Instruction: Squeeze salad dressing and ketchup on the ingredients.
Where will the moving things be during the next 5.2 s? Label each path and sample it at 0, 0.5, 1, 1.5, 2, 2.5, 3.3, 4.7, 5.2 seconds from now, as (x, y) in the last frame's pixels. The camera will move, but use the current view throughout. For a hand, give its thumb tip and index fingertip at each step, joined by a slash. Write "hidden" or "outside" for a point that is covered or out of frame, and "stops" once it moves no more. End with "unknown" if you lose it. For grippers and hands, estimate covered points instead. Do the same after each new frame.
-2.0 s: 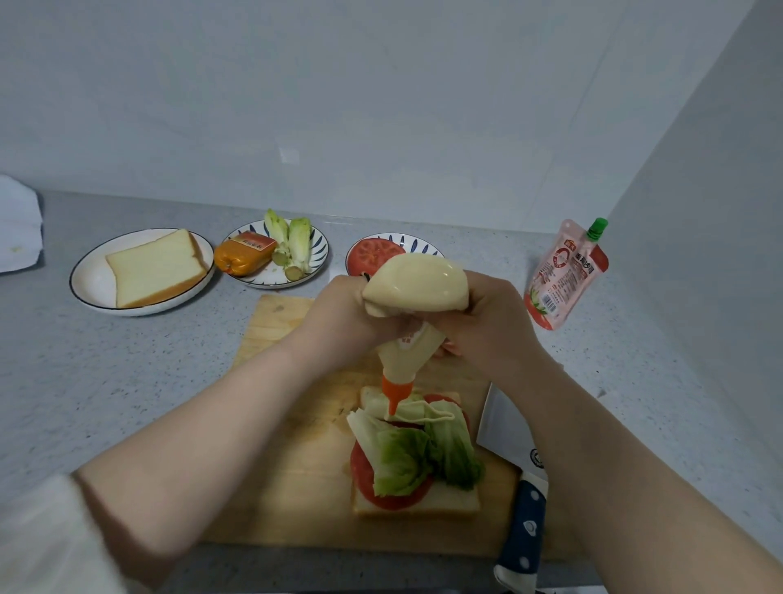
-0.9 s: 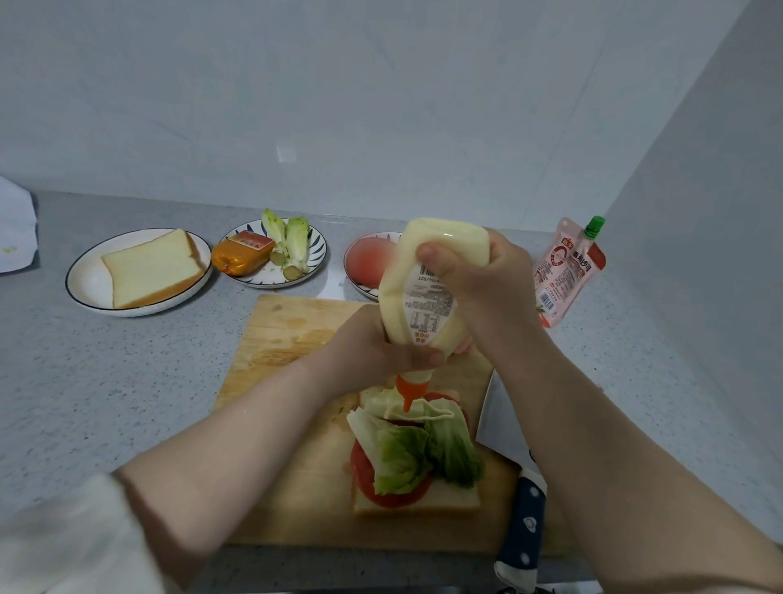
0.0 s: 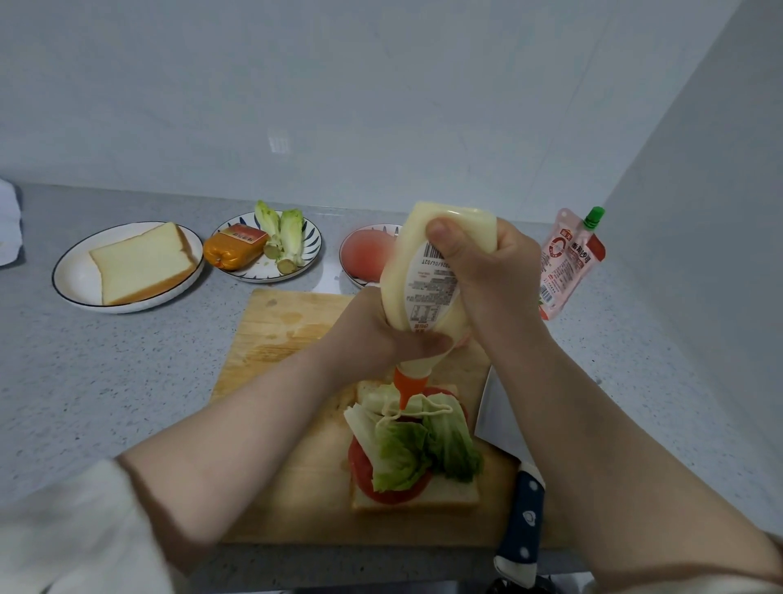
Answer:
salad dressing squeeze bottle with orange nozzle: (429, 289) (502, 295) (463, 301) (403, 312) (473, 324) (511, 340) (391, 307) (461, 315) (473, 267)
left hand: (447, 344)/(449, 307) (515, 351)/(519, 311) (475, 359)/(481, 321) (427, 368)/(422, 327) (491, 380)/(496, 343) (522, 398)/(534, 358) (415, 359)/(411, 324) (474, 369)/(481, 336) (492, 313)/(484, 289)
right hand: (418, 219)/(446, 241) (498, 225)/(535, 250) (456, 228)/(484, 250) (389, 234)/(419, 256) (463, 250)/(496, 273) (504, 265)/(538, 291) (374, 235)/(405, 270) (456, 238)/(478, 267) (470, 196)/(491, 226)

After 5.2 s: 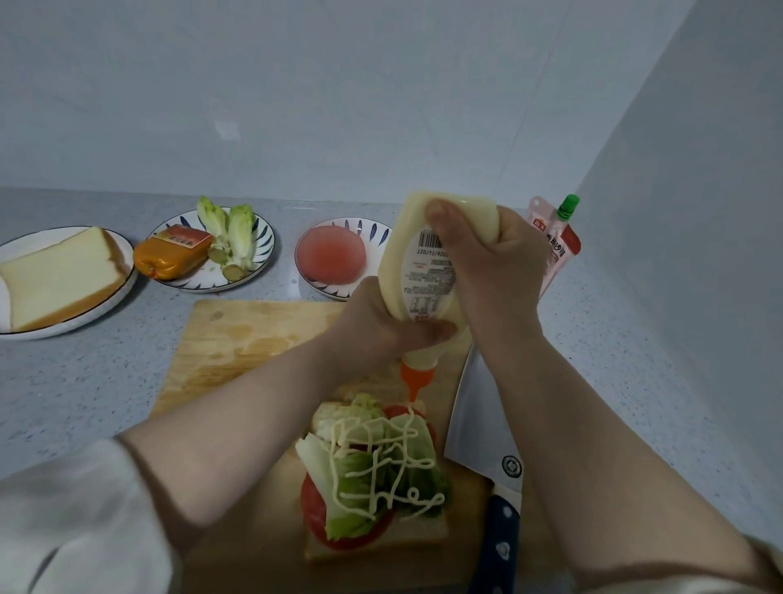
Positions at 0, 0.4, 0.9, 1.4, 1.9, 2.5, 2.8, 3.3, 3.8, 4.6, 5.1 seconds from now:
salad dressing squeeze bottle with orange nozzle: (429, 279) (435, 302) (459, 377) (489, 385) (419, 377) (446, 322) (471, 315) (491, 315) (440, 310) (422, 293) (462, 293)
small clear nozzle cap: (575, 382) (575, 382) (575, 382) (575, 382) (575, 382) (575, 382) (575, 382) (575, 382) (575, 382) (584, 370) (578, 307)
left hand: (454, 331)/(446, 301) (455, 357)/(456, 316) (480, 432)/(487, 386) (496, 449)/(497, 398) (417, 392)/(443, 362) (484, 373)/(494, 307) (509, 342)/(510, 311) (529, 304)/(527, 288) (467, 291)/(467, 282) (448, 270)/(450, 270) (488, 273)/(496, 272)
right hand: (421, 197)/(446, 234) (426, 220)/(450, 256) (450, 289)/(483, 319) (520, 329)/(529, 341) (427, 451)/(437, 361) (405, 400)/(447, 323) (407, 385)/(465, 312) (464, 385)/(504, 308) (534, 453)/(543, 414) (569, 371)/(589, 354) (593, 356)/(599, 346)

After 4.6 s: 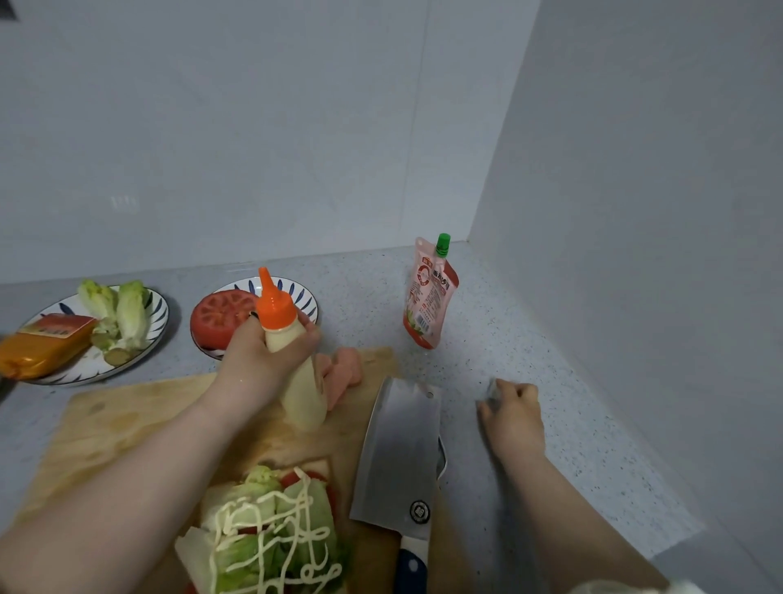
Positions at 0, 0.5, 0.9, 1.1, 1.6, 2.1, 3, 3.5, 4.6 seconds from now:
salad dressing squeeze bottle with orange nozzle: (291, 353) (330, 347) (352, 379) (342, 392) (319, 395) (285, 405) (314, 314) (365, 271) (364, 283)
small clear nozzle cap: (493, 391) (449, 342) (355, 238) (336, 271) (320, 292) (318, 299) (324, 231) (359, 218) (368, 227)
left hand: (319, 325)/(314, 326) (356, 322)/(356, 322) (388, 336)/(385, 337) (384, 341)/(374, 342) (359, 342)/(351, 348) (339, 350)/(319, 355) (350, 276)/(341, 274) (383, 246)/(367, 243) (300, 366)/(294, 342)
right hand: (477, 395)/(495, 375) (494, 377)/(501, 366) (340, 233)/(330, 228) (329, 263)/(319, 249) (318, 287)/(310, 270) (278, 292)/(333, 308) (344, 236)/(346, 230) (401, 326)/(396, 330) (329, 358)/(332, 338)

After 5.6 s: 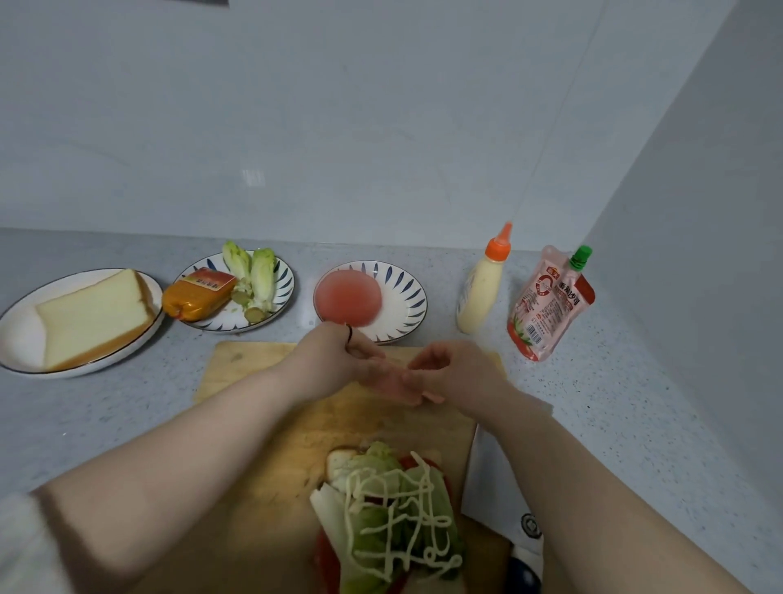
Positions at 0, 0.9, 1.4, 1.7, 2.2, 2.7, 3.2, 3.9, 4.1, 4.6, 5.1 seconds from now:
pink ham slice: (394, 377) (365, 486) (374, 480) stops
pink ham slice: (440, 382) (440, 382) (440, 382) (440, 382) (440, 378) (442, 378) (458, 452) (424, 491) stops
pink ham slice: (413, 386) (413, 386) (413, 386) (413, 386) (415, 379) (420, 379) (403, 403) (368, 523) (368, 519) stops
left hand: (383, 362)/(386, 359) (362, 458)/(360, 454) (367, 446)/(363, 437) (387, 384)/(374, 382) (411, 380)/(396, 376) (416, 379)/(407, 373) (403, 391)/(405, 378) (382, 489)/(381, 475) (379, 478)/(380, 462) (393, 479)/(401, 461) (389, 450)/(393, 443)
right hand: (396, 373)/(406, 371) (364, 457)/(374, 447) (377, 441)/(388, 438) (443, 381)/(437, 354) (434, 385)/(433, 375) (439, 383)/(435, 378) (439, 424)/(428, 412) (417, 451)/(431, 459) (425, 447)/(431, 447) (407, 464)/(408, 455) (440, 420)/(440, 413)

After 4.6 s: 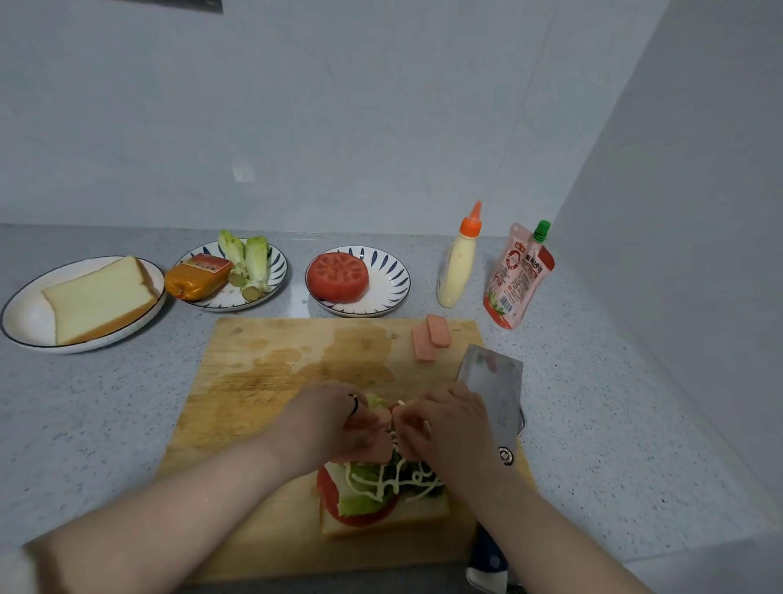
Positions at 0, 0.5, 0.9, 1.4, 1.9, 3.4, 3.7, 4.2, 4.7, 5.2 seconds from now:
pink ham slice: (405, 432) (410, 416) stops
pink ham slice: (423, 343) (423, 343) (423, 343) (420, 341) (427, 330) (379, 484) (380, 484) (372, 483) stops
pink ham slice: (438, 331) (438, 331) (436, 331) (429, 327) (453, 328) (414, 436) (410, 447) (407, 449) stops
left hand: (383, 417)/(390, 406) (379, 392)/(382, 390) (408, 350)/(396, 347) (423, 325)/(407, 338) (426, 320)/(426, 303) (369, 480)/(368, 446) (366, 484)/(363, 470) (378, 460)/(378, 399) (380, 448)/(383, 393) (402, 349)/(410, 334)
right hand: (395, 403)/(396, 401) (423, 368)/(422, 365) (434, 326)/(449, 335) (428, 311)/(439, 325) (457, 324)/(455, 315) (414, 426)/(424, 423) (415, 436)/(414, 410) (408, 454)/(402, 446) (408, 452)/(401, 444) (505, 304)/(517, 294)

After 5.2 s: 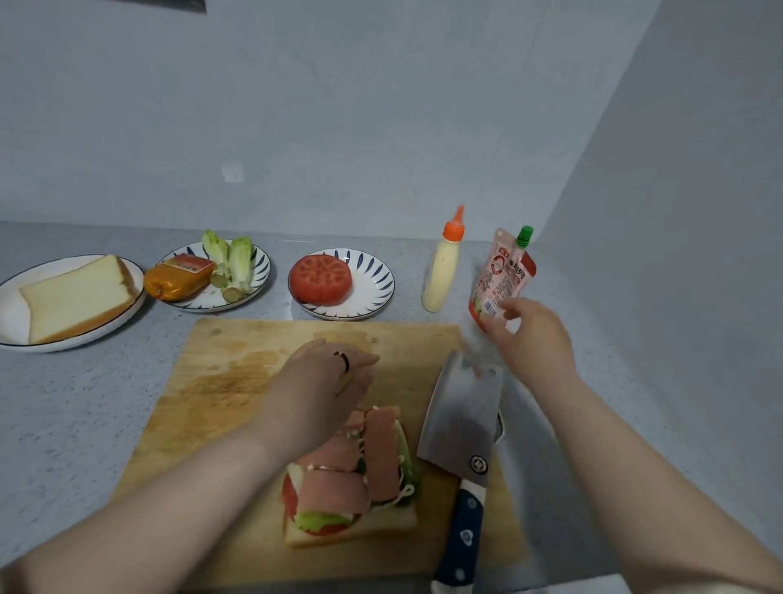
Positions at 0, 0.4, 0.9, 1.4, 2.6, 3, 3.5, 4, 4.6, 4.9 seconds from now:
pink ketchup pouch: (502, 277) (498, 279) (470, 268) (394, 315) (308, 345) (305, 340) (302, 326) (303, 320) (317, 344) (363, 297)
green screw cap: (525, 234) (522, 232) (490, 210) (425, 250) (346, 249) (352, 253) (401, 255) (415, 332) hidden hidden
left hand: (372, 354)/(383, 339) (405, 315)/(406, 300) (510, 304)/(478, 238) (395, 264)/(404, 255) (329, 267)/(333, 282) (336, 270)/(343, 277) (327, 256)/(336, 270) (313, 255)/(331, 262) (308, 258)/(314, 275) (291, 259)/(315, 295)
right hand: (482, 310)/(496, 300) (522, 256)/(522, 277) (482, 235)/(485, 272) (392, 203)/(455, 236) (329, 263)/(326, 252) (348, 260)/(340, 252) (396, 260)/(390, 255) (408, 334)/(402, 316) (320, 350)/(319, 311) (360, 310)/(353, 320)

